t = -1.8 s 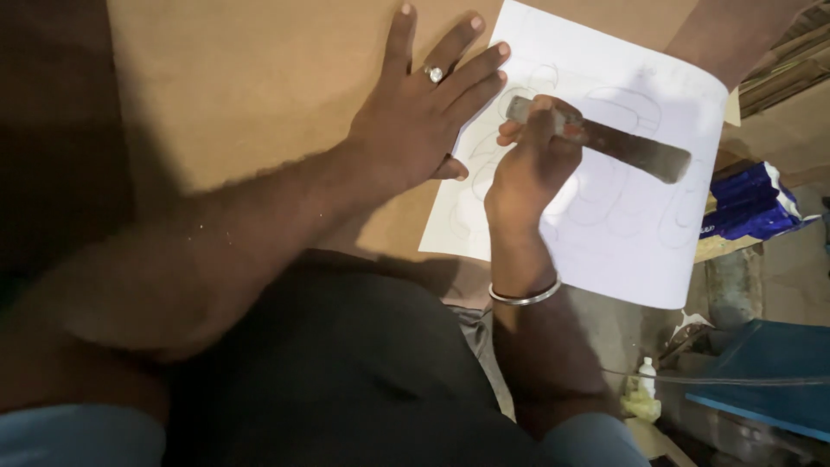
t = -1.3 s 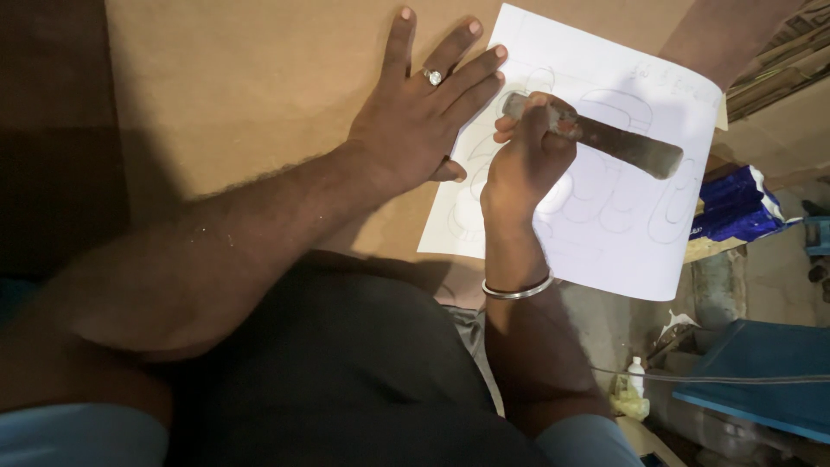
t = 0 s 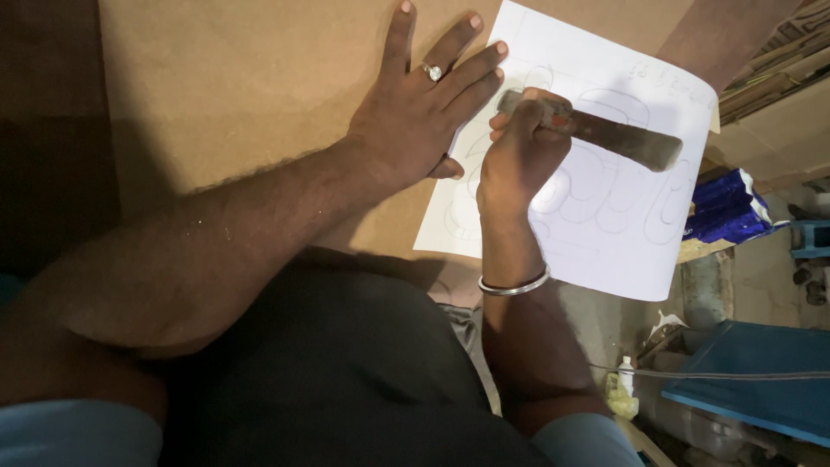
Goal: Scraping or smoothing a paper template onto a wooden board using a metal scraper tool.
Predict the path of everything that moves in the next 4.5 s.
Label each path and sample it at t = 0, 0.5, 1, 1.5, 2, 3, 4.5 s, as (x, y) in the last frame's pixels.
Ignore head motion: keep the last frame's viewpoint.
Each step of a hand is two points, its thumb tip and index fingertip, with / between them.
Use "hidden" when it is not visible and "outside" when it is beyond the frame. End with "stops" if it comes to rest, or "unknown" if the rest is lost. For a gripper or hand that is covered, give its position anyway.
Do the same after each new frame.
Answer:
long flat metal scraper blade: (591, 127) (585, 128) (582, 129) (575, 131) (574, 128) (589, 102) (584, 96)
white paper template with pencil design: (569, 154) (569, 154) (569, 154) (569, 154) (562, 157) (524, 154) (524, 154)
left hand: (453, 175)/(491, 72) (449, 174)/(488, 71) (448, 174)/(488, 70) (448, 173)/(488, 68) (444, 175)/(487, 73) (430, 152)/(498, 46) (433, 146)/(501, 37)
right hand: (532, 104)/(520, 97) (528, 105)/(515, 96) (523, 101)/(511, 100) (514, 102)/(506, 101) (506, 113)/(506, 107) (521, 84)/(511, 85) (515, 88)/(508, 89)

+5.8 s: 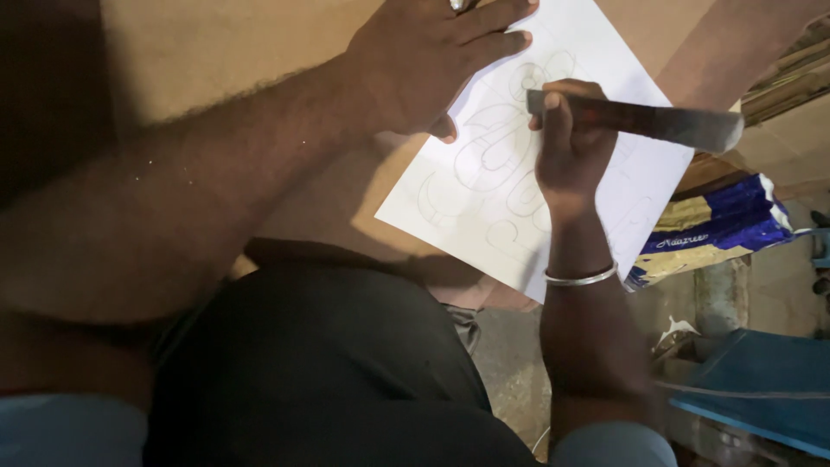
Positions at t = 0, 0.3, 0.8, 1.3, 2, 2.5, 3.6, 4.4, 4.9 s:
long flat metal scraper blade: (625, 117) (615, 110) (622, 99) (616, 85) (623, 78) (646, 107) (605, 165) (600, 161) (594, 162)
white paper template with pencil design: (542, 148) (542, 148) (542, 148) (542, 148) (542, 148) (541, 140) (516, 183) stops
left hand: (443, 137)/(521, 30) (448, 139)/(516, 26) (443, 140)/(516, 27) (442, 141)/(514, 28) (453, 127)/(509, 28) (505, 54)/outside (498, 57)/(499, 19) (499, 90)/outside (481, 74)/(497, 12)
right hand: (548, 95)/(545, 93) (540, 92)/(538, 90) (546, 82)/(540, 82) (544, 80)/(531, 82) (546, 73)/(532, 76) (578, 72)/(572, 59) (556, 134)/(545, 106) (546, 130)/(538, 103) (543, 130)/(535, 105)

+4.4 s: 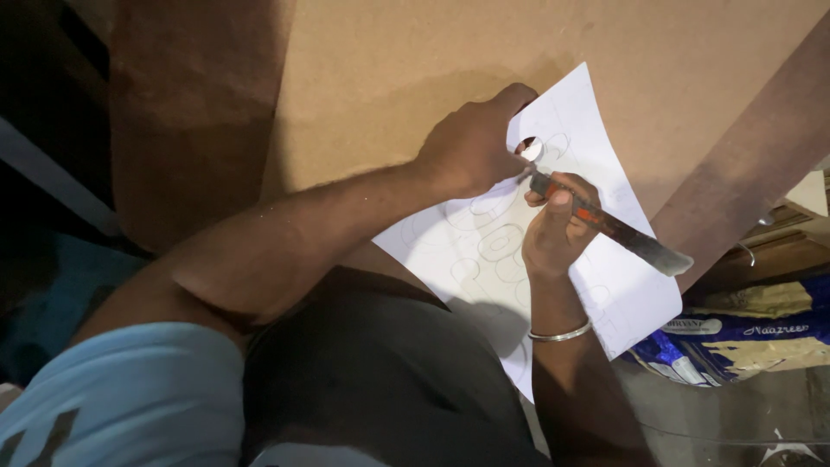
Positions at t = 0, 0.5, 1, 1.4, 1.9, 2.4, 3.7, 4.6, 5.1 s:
long flat metal scraper blade: (607, 223) (603, 224) (603, 222) (601, 224) (601, 224) (599, 224) (604, 214) (607, 170) (609, 157)
white paper template with pencil design: (541, 235) (540, 236) (528, 239) (528, 239) (528, 239) (528, 239) (528, 239) (501, 215) (466, 209)
left hand: (526, 169)/(531, 106) (512, 158)/(524, 119) (514, 160)/(509, 145) (509, 150)/(510, 136) (509, 141)/(503, 133) (503, 154)/(507, 141) (477, 205)/(497, 146) (484, 191)/(485, 148) (486, 188)/(487, 144)
right hand: (562, 198)/(559, 177) (560, 198)/(557, 179) (559, 195)/(556, 176) (558, 199)/(555, 178) (556, 197)/(554, 179) (555, 198)/(553, 178) (548, 178)/(554, 164) (558, 142)/(550, 136) (557, 138)/(550, 133)

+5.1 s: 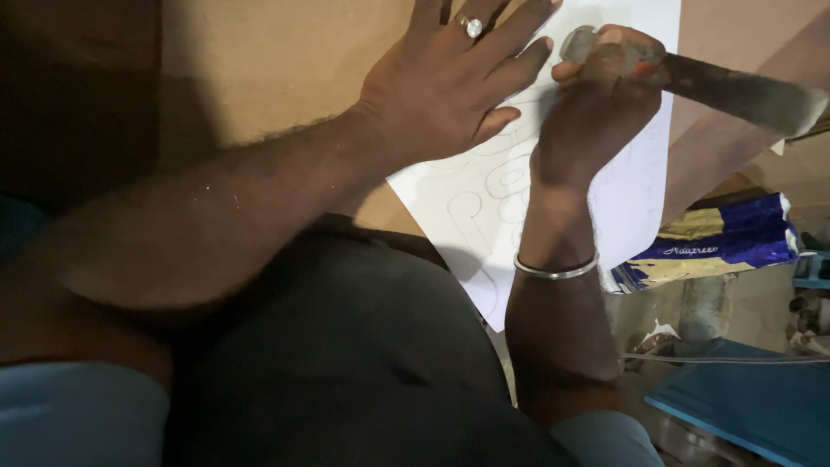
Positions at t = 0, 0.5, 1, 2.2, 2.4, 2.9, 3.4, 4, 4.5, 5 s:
long flat metal scraper blade: (682, 75) (680, 68) (673, 71) (667, 65) (665, 69) (656, 63) (668, 94) (655, 93) (670, 64) (671, 60)
left hand: (505, 111)/(519, 45) (508, 108)/(526, 37) (507, 109)/(525, 36) (503, 108)/(515, 35) (502, 108)/(519, 32) (497, 107)/(511, 30) (498, 111)/(519, 36) (499, 109)/(521, 30) (499, 121)/(514, 55) (498, 121)/(518, 53)
right hand: (613, 44)/(605, 36) (611, 36)/(596, 29) (604, 38)/(583, 37) (585, 40)/(572, 40) (586, 41)/(574, 39) (565, 45)/(559, 49) (586, 63)/(585, 53) (578, 59)/(577, 46) (589, 40)/(579, 40) (589, 35)/(573, 40)

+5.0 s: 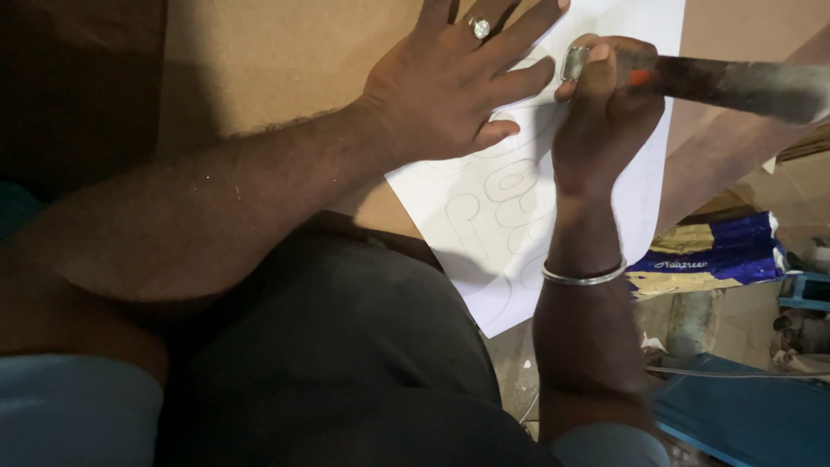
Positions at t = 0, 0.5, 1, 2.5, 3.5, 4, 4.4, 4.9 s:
long flat metal scraper blade: (685, 77) (668, 86) (659, 87) (657, 158) (627, 213) (626, 212) (622, 209) (610, 212)
left hand: (508, 126)/(532, 60) (501, 122)/(531, 53) (503, 127)/(532, 58) (502, 142)/(534, 78) (489, 228)/(526, 161) (483, 230)/(523, 162) (481, 226)/(518, 161) (478, 227)/(514, 162)
right hand: (605, 47)/(589, 50) (583, 61)/(575, 67) (576, 70)/(574, 75) (623, 100)/(612, 88) (583, 164)/(581, 156) (581, 160)/(577, 153) (573, 161)/(553, 157) (564, 164)/(561, 158)

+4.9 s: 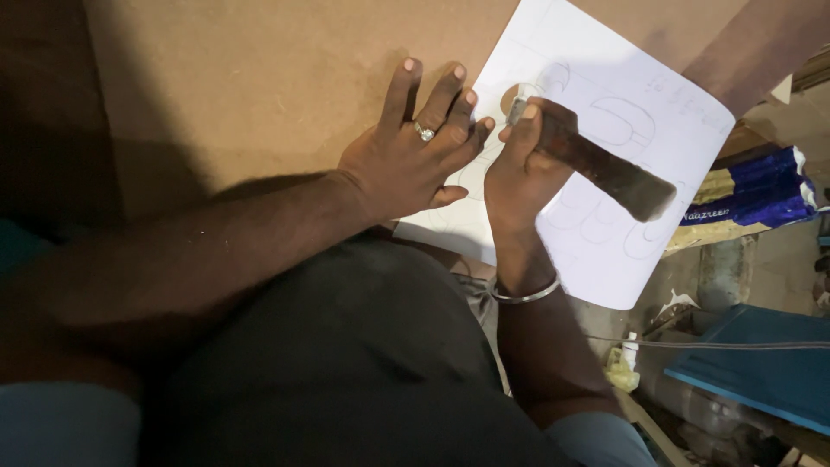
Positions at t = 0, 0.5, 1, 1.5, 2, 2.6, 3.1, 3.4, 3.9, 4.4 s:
long flat metal scraper blade: (589, 157) (590, 170) (614, 139) (613, 133) (607, 105) (610, 157) (604, 148) (602, 147) (599, 143) (595, 151)
right hand: (533, 113)/(530, 107) (532, 124)/(537, 114) (547, 107)/(545, 102) (541, 106)/(541, 102) (529, 97)/(528, 97) (545, 116)/(546, 109) (536, 112)/(540, 105) stops

